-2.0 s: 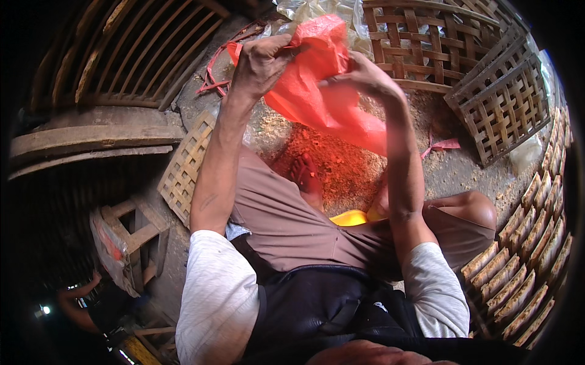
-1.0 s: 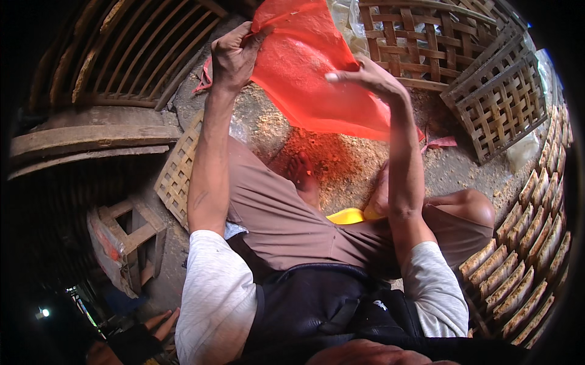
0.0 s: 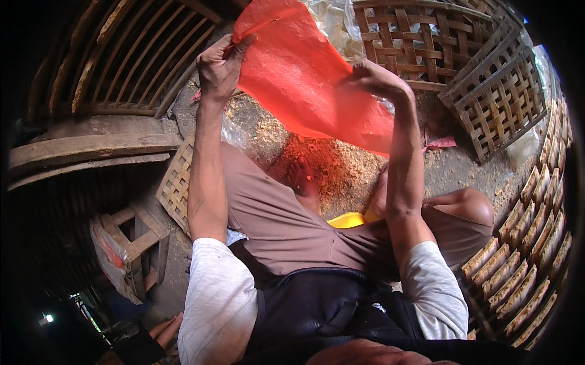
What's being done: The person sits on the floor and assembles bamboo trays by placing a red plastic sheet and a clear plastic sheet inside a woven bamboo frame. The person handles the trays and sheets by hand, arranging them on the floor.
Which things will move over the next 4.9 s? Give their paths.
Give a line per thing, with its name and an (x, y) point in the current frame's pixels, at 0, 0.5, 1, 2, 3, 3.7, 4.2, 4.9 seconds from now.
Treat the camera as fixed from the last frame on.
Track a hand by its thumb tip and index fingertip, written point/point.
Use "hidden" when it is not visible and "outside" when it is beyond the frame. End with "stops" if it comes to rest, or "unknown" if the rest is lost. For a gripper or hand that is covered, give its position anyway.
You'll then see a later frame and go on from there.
red plastic sheet: (306, 82) (306, 84) (293, 78) (262, 56) (299, 52) (205, 156) (188, 170) (199, 180)
left hand: (252, 38)/(249, 29) (257, 41)/(254, 31) (221, 37)/(223, 34) (156, 47)/(161, 46) (172, 62)/(172, 61) (177, 215)/(179, 211) (133, 212)/(134, 213) (172, 245)/(172, 240)
right hand: (336, 87)/(340, 82) (329, 78)/(328, 70) (325, 92)/(335, 71) (353, 77)/(363, 68) (428, 38)/(421, 31) (334, 20)/(329, 17) (195, 63)/(192, 63) (246, 145)/(248, 144)

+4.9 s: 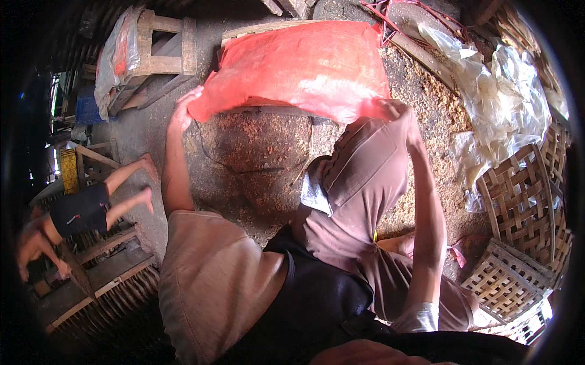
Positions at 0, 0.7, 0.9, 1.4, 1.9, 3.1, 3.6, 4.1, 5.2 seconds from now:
red plastic sheet: (300, 68) (288, 61) (278, 59) (294, 57) (286, 66) (284, 36) (289, 57) (296, 69) (306, 59)
left hand: (196, 94)/(200, 87) (209, 82)/(206, 73) (196, 94)/(192, 85) (257, 89)/(242, 75) (284, 93)/(265, 78) (248, 55)/(238, 36) (282, 70)/(259, 59) (268, 105)/(259, 123) (272, 100)/(256, 92)
right hand: (384, 104)/(380, 100) (361, 110)/(360, 108) (343, 107)/(345, 103) (347, 100)/(343, 98) (401, 139)/(399, 136) (417, 178)/(412, 178) (420, 179)/(417, 178) (411, 180)/(407, 179) (397, 176)/(398, 175)

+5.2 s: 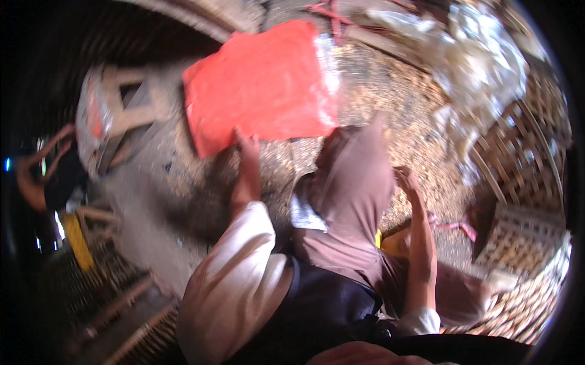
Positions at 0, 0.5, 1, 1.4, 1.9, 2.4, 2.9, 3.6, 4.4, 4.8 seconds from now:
red plastic sheet: (261, 89) (412, 155) stops
woven bamboo tray: (516, 251) (516, 251) (520, 249) (521, 248) (518, 257) (528, 252) (541, 255) (531, 216) (545, 221) (539, 204)
left hand: (250, 132)/(233, 128) (237, 89)/(242, 88) (523, 161)/(531, 149) (446, 143)/(448, 119) (446, 136)/(442, 116) (441, 130)/(435, 110) (497, 98)/(476, 82) (459, 22)/(463, 31) (499, 25)/(490, 28) (540, 140)/(516, 72)
right hand: (390, 170)/(391, 169) (448, 116)/(444, 118) (503, 200)/(505, 209) (499, 204)/(503, 216) (522, 213)/(519, 227) unknown

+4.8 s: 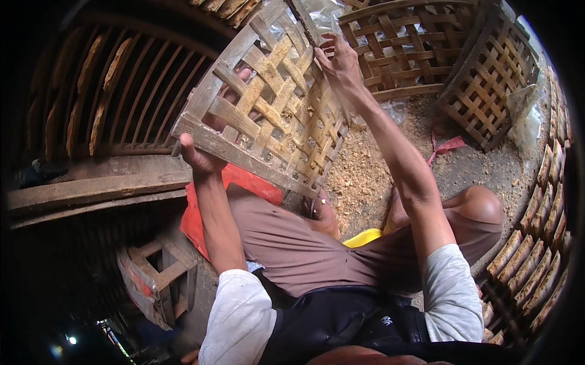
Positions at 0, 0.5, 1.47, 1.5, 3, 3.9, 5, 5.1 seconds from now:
woven bamboo tray: (274, 102) (301, 102) (311, 105) (312, 106) (308, 94) (296, 103) stops
left hand: (178, 138)/(224, 71) (257, 185)/(267, 62) (280, 203)/(287, 74) (280, 201)/(287, 75) (260, 195)/(284, 76) unknown
right hand: (318, 49)/(324, 38) (331, 37)/(338, 26) (338, 37)/(343, 22) (338, 37)/(343, 22) (362, 21)/(364, 11) (339, 63)/(346, 49) (336, 48)/(342, 35) (342, 48)/(349, 38)

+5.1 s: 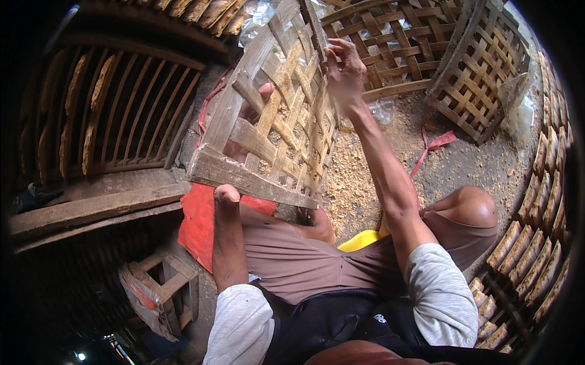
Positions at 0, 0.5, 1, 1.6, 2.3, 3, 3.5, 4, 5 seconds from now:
woven bamboo tray: (279, 111) (272, 114) (267, 116) (269, 116) (268, 116) (268, 117) (266, 114) stops
left hand: (220, 203)/(248, 88) (206, 176)/(234, 95) (183, 181)/(215, 154) (198, 169)/(222, 143) (194, 176)/(228, 88) (214, 176)/(231, 88) unknown
right hand: (324, 53)/(330, 41) (345, 60)/(350, 53) (317, 80)/(320, 67) (320, 85)/(325, 73) (317, 84)/(317, 67) (318, 80)/(322, 63) (327, 76)/(329, 66) (319, 74)/(319, 65) (319, 86)/(322, 76)

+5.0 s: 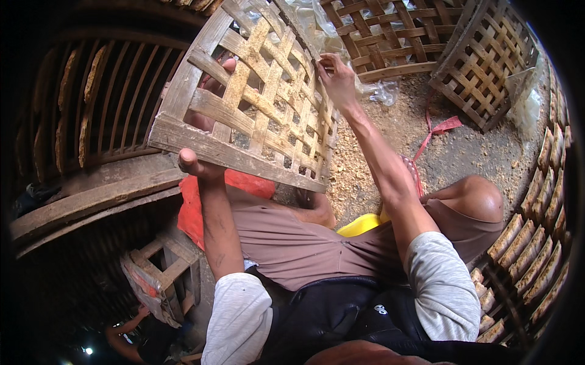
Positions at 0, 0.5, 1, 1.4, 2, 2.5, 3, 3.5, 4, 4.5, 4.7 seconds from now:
left hand: (172, 160)/(207, 72) (165, 156)/(199, 69) (176, 157)/(200, 82) (172, 160)/(198, 79) (165, 154)/(194, 79) (160, 145)/(192, 81) (154, 148)/(185, 82) (154, 148)/(182, 85) (152, 148)/(180, 88) stops
right hand: (318, 65)/(321, 55) (320, 76)/(322, 64) (316, 73)/(319, 60) (316, 70)/(321, 59) (327, 74)/(330, 64) (326, 79)/(328, 70) (319, 81)/(322, 72) (326, 86)/(329, 78) (323, 85)/(327, 79) (332, 94)/(333, 88) (326, 88)/(329, 83)

